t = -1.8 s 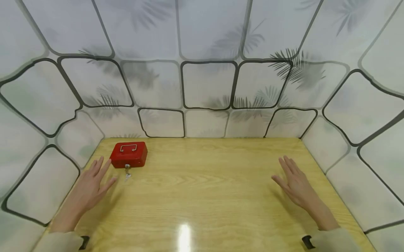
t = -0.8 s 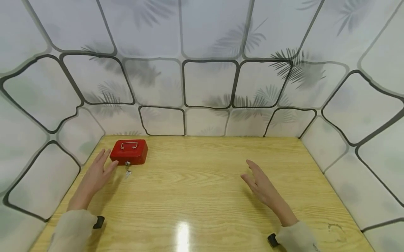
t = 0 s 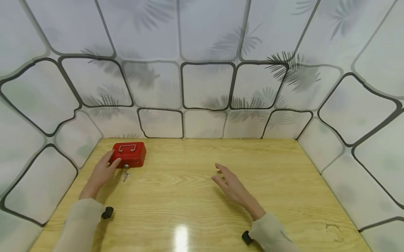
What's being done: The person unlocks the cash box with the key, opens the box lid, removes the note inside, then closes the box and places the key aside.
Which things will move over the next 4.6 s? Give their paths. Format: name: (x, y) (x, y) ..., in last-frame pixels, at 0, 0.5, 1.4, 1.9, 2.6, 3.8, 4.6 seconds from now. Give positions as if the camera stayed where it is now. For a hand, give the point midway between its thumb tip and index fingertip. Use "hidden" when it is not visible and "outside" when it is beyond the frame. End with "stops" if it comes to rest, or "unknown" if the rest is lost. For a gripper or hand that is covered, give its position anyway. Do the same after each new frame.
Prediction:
red metal cash box: (128, 155) (130, 154) (160, 159) (174, 163) (187, 166) (205, 166) (207, 159)
small silver keys on a ring: (126, 173) (127, 172) (156, 177) (169, 181) (183, 185) (203, 184) (207, 178)
left hand: (117, 153) (120, 153) (150, 159) (164, 163) (178, 166) (195, 166) (198, 160)
right hand: (214, 170) (204, 169) (197, 167) (196, 166) (199, 167) (217, 166) (220, 159)

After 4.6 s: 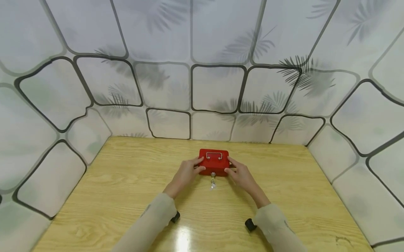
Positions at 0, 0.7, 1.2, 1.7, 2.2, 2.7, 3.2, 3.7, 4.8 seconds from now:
right hand: (226, 163) (226, 159) (226, 159) (226, 163) (215, 173) (211, 176) stops

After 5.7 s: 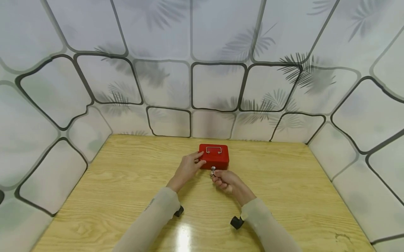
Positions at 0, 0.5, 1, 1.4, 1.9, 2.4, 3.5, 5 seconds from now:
left hand: (205, 156) (205, 156) (204, 156) (204, 156) (204, 156) (204, 157) (202, 146) (199, 141)
right hand: (213, 173) (213, 173) (212, 173) (222, 172) (229, 159) (226, 158) (226, 147) (226, 144)

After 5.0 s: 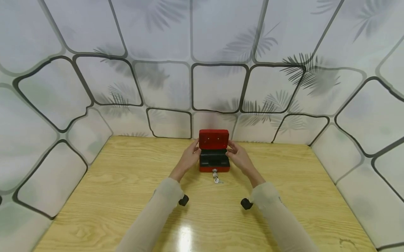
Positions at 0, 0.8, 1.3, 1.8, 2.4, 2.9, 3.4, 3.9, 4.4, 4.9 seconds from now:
black plastic coin tray: (214, 160) (214, 160) (214, 160) (213, 159) (213, 158) (219, 157) (234, 158) (250, 159) (256, 160) (256, 159)
left hand: (200, 143) (202, 154) (203, 157) stops
right hand: (227, 146) (226, 155) (224, 159) (224, 159) (224, 157) (231, 155) (245, 158) (261, 160) (267, 161) (267, 159)

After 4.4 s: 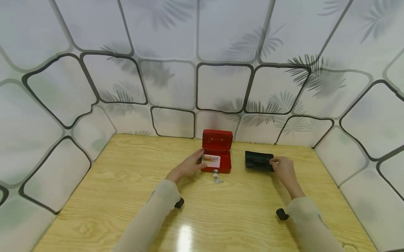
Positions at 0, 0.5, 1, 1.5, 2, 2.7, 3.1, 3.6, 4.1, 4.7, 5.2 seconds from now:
right hand: (270, 162) (270, 160) (270, 157) (270, 155) (270, 150) (229, 153) (219, 157) (217, 161) stops

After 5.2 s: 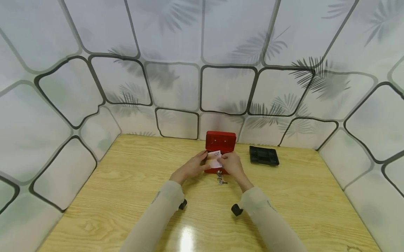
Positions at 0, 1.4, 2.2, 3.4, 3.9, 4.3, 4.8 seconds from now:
pink folded banknote: (214, 160) (258, 158) (255, 181) (250, 180) stops
right hand: (218, 161) (263, 160) (261, 182) (256, 183) (256, 183) (257, 178) (246, 163)

